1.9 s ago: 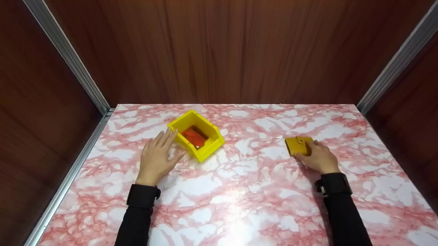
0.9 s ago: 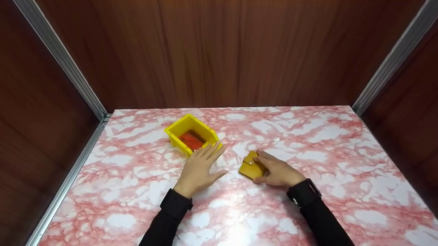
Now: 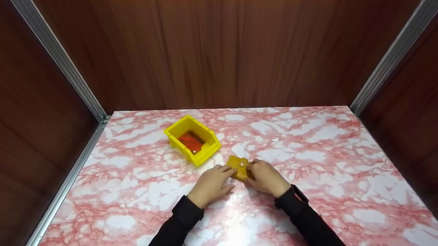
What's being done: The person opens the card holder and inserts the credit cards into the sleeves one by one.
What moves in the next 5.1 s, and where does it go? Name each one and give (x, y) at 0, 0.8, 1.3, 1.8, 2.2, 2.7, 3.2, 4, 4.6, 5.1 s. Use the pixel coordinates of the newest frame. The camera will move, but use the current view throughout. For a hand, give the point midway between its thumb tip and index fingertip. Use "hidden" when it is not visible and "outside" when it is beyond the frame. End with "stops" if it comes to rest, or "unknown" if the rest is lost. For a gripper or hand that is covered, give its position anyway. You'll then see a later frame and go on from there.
left hand: (239, 175) (237, 177) (236, 178) (237, 177) (237, 177) (236, 178) (236, 178) (254, 179) (237, 168) (227, 172)
right hand: (249, 174) (241, 174) (241, 170) (238, 169) (239, 169) (248, 167) (258, 171) (258, 171) (259, 171) (270, 170)

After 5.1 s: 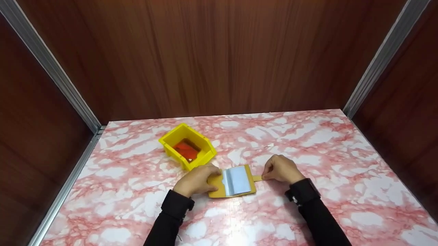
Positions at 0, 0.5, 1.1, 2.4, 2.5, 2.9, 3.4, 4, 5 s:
left hand: (223, 179) (228, 179) (228, 179) (225, 167) (220, 159) (198, 145) (196, 147) (197, 150) (199, 134)

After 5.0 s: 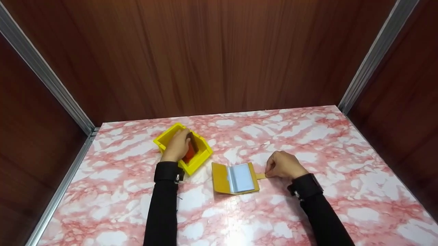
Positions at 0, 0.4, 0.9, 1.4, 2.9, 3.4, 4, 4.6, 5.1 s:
red credit card: (190, 146) (190, 143) (195, 147) (192, 146) (195, 143) (197, 143) (232, 169) (229, 178) (230, 178)
left hand: (194, 133) (194, 132) (197, 136) (196, 139) (203, 141) (203, 138) (237, 160) (233, 169) (233, 169)
right hand: (270, 173) (270, 173) (271, 173) (270, 173) (252, 177) (252, 177) (251, 175) stops

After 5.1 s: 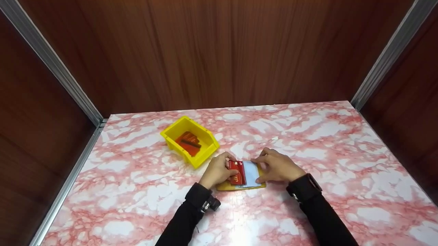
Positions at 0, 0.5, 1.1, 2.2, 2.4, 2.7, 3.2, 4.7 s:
red credit card: (237, 173) (241, 173) (246, 173) stops
left hand: (240, 164) (241, 166) (245, 167) (249, 172) (249, 173) (249, 173) (248, 173) (236, 174)

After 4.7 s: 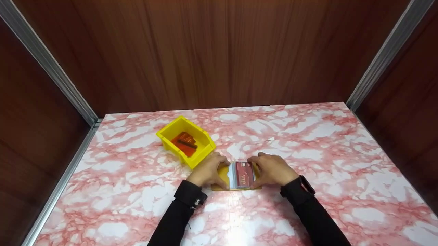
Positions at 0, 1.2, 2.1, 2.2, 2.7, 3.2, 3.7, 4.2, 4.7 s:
red credit card: (245, 174) (239, 172) (238, 171) (236, 171) (237, 171) (227, 174) stops
right hand: (252, 173) (246, 159) (247, 159) (248, 160) (244, 163) (233, 174) (241, 172) (251, 171) (254, 170)

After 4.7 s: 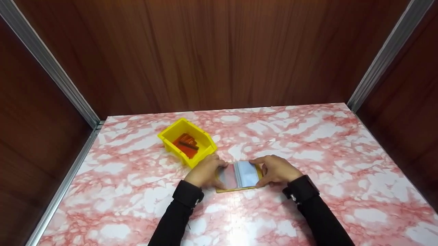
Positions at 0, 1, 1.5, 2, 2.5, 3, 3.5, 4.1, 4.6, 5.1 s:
red credit card: (186, 147) (186, 147) (190, 147) (194, 148) (197, 148) (196, 150) (197, 147) (197, 136) (201, 141) (207, 143)
left hand: (231, 175) (215, 142) (199, 144) (200, 144) (203, 145) (202, 141) (201, 137) (197, 126) (199, 130) (206, 134)

